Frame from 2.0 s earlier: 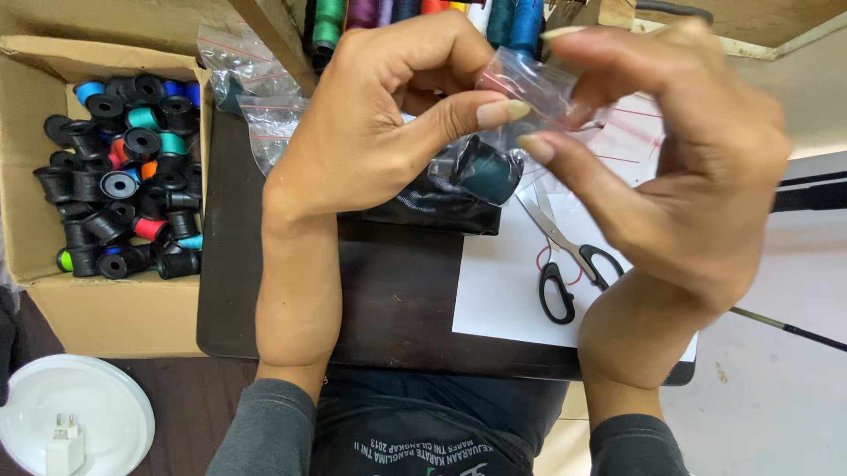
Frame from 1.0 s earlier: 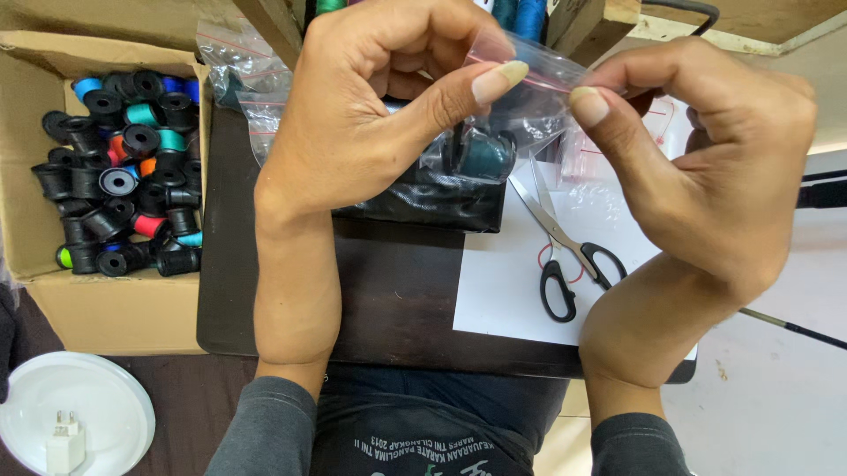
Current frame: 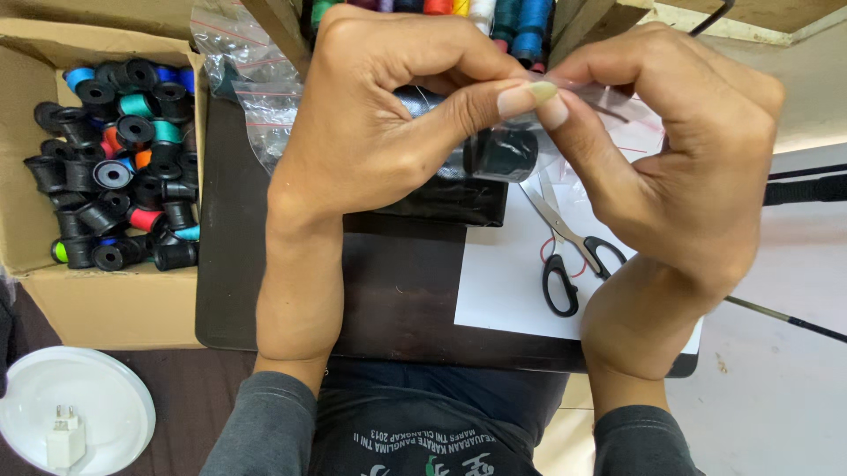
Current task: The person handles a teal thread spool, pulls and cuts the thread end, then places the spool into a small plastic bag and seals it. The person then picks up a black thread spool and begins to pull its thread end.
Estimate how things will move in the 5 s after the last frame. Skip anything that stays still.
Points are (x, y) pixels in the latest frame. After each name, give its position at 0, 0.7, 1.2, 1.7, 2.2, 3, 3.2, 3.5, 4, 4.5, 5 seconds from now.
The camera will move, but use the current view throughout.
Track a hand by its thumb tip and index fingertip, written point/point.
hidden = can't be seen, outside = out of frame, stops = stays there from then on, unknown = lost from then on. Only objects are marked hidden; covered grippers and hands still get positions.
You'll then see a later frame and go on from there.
left hand: (541, 94)/(533, 99) (543, 101)/(541, 114) (515, 82)/(499, 98) (540, 94)/(522, 106) (518, 94)/(517, 91) (517, 95)/(513, 84) (517, 96)/(513, 85) (514, 93)/(513, 82) (511, 88)/(514, 78) (578, 171)/(570, 19) (628, 139)/outside
right hand: (539, 85)/(559, 90) (547, 100)/(569, 118) (563, 118)/(607, 130) (551, 110)/(568, 109) (584, 103)/(600, 103) (627, 108)/(653, 116) (628, 117)/(650, 118) (639, 121)/(659, 123) (649, 132)/(672, 129) (732, 44)/(739, 66) (749, 64)/(756, 85)

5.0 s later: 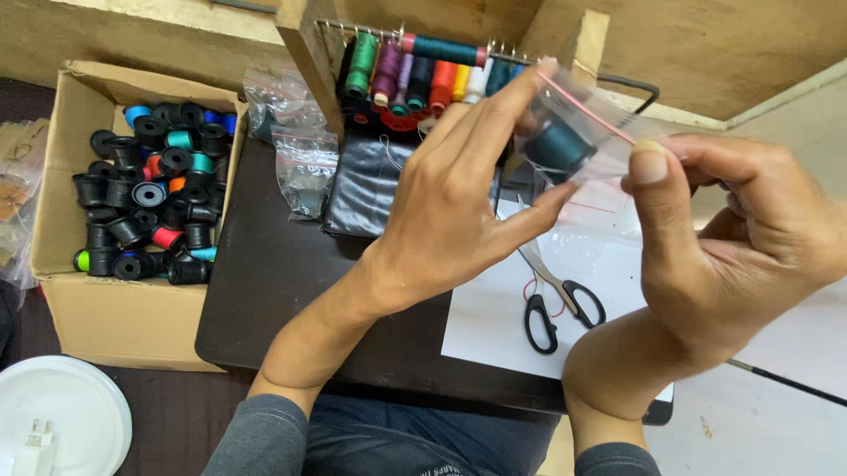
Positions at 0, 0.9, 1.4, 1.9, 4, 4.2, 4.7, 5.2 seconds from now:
left hand: (577, 184)/(541, 70) (238, 160)/(185, 129) (273, 154)/(244, 124) (263, 154)/(239, 127) (236, 148)/(225, 130) (233, 149)/(220, 133) (212, 152)/(196, 139) (181, 207)/(192, 181)
right hand: (654, 136)/(662, 151) (706, 217)/(698, 178) (688, 222)/(686, 181) (691, 222)/(683, 179) (750, 352)/(694, 314) (536, 304)/(537, 305) (435, 330)/(432, 340) (438, 321)/(434, 334)

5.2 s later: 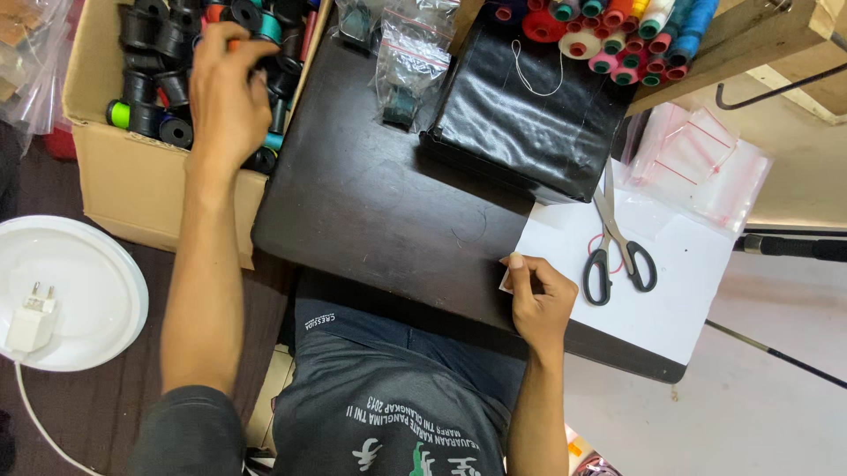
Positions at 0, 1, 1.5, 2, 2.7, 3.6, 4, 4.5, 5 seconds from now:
black thread spool: hidden hidden (490, 160) (635, 171) (556, 228) (554, 237) (552, 235) (552, 229) (512, 173)
left hand: (253, 75)/(273, 47) (276, 62)/(255, 68) (478, 178)/(493, 136) (625, 197)/(657, 145) (547, 234)/(555, 204) (547, 234)/(546, 221) (543, 231)/(540, 222) (550, 226)/(538, 218) (501, 181)/(508, 155)
right hand: (517, 257)/(504, 270) (513, 256)/(503, 267) (550, 241)/(542, 231) (659, 214)/(638, 158) (564, 253)/(548, 225) (559, 261)/(547, 236) (556, 260)/(545, 233) (550, 255)/(539, 227) (552, 246)/(553, 193)

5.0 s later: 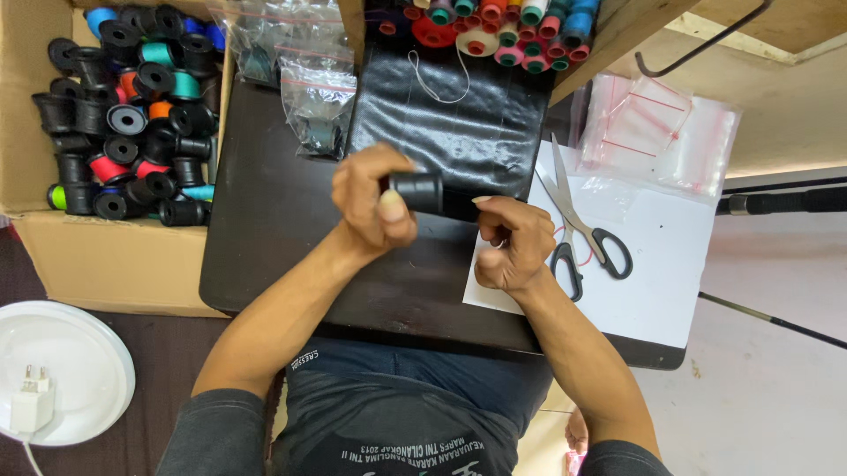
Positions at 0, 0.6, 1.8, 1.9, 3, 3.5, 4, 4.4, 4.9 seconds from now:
black thread spool: (416, 192) (417, 162) (446, 136) (450, 136) (498, 167) (508, 180) (509, 187) (501, 171) (497, 172)
left hand: (399, 205)/(413, 172) (399, 177)/(408, 142) (452, 164)/(429, 133) (457, 166)/(434, 134) (495, 193)/(496, 175) (505, 206)/(505, 190) (504, 216)/(500, 191) (496, 194)/(492, 167) (494, 189)/(495, 167)
right hand: (476, 259)/(476, 200) (442, 228)/(428, 217) (532, 217)/(527, 220) (525, 214)/(525, 213) (573, 194)/(574, 186) (552, 201)/(554, 188) (521, 192)/(522, 187) (513, 195)/(516, 187) (508, 199)/(509, 190)

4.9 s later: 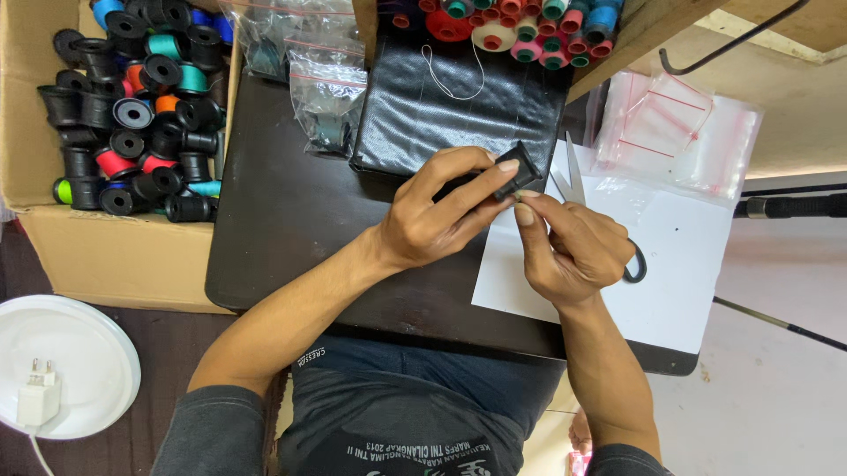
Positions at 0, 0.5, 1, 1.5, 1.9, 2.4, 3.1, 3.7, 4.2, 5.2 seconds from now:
black thread spool: (513, 172) (512, 171) (510, 168) (511, 170) (511, 173) (517, 180) (516, 201) (511, 198) (508, 200) (515, 194)
left hand: (509, 190)/(513, 167) (509, 187)/(510, 159) (506, 187)/(505, 155) (505, 192)/(499, 151) (505, 197)/(501, 149) (510, 205)/(510, 150) (515, 234)/(509, 172) (512, 222)/(507, 171) (512, 225)/(505, 175) (513, 205)/(519, 180)
right hand: (523, 200)/(524, 191) (531, 204)/(529, 195) (534, 215)/(535, 191) (551, 196)/(538, 187) (541, 196)/(534, 188) (538, 203)/(537, 190) (522, 218)/(538, 207) (528, 223)/(531, 211) (525, 220)/(521, 207) (524, 210)/(550, 187)

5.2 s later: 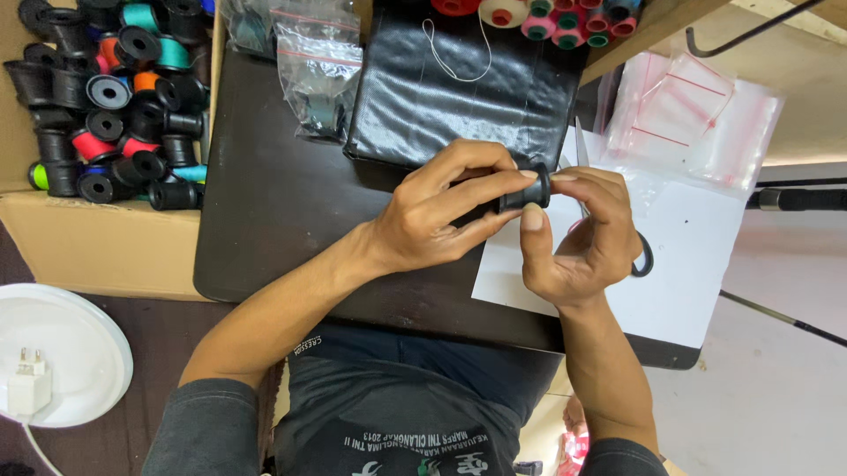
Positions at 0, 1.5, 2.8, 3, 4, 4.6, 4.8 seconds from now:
black thread spool: (523, 189) (533, 210) (525, 199) (525, 198) (522, 195) (522, 203) (525, 201)
left hand: (521, 202)/(528, 176) (529, 221)/(533, 188) (525, 216)/(535, 180) (526, 215)/(536, 179) (523, 211)/(530, 181) (524, 218)/(531, 189) (530, 218)/(534, 185)
right hand: (532, 207)/(561, 182) (595, 268)/(535, 194) (539, 217)/(536, 163) (539, 215)/(536, 161) (537, 208)/(532, 165) (536, 210)/(531, 181) (542, 216)/(535, 170)

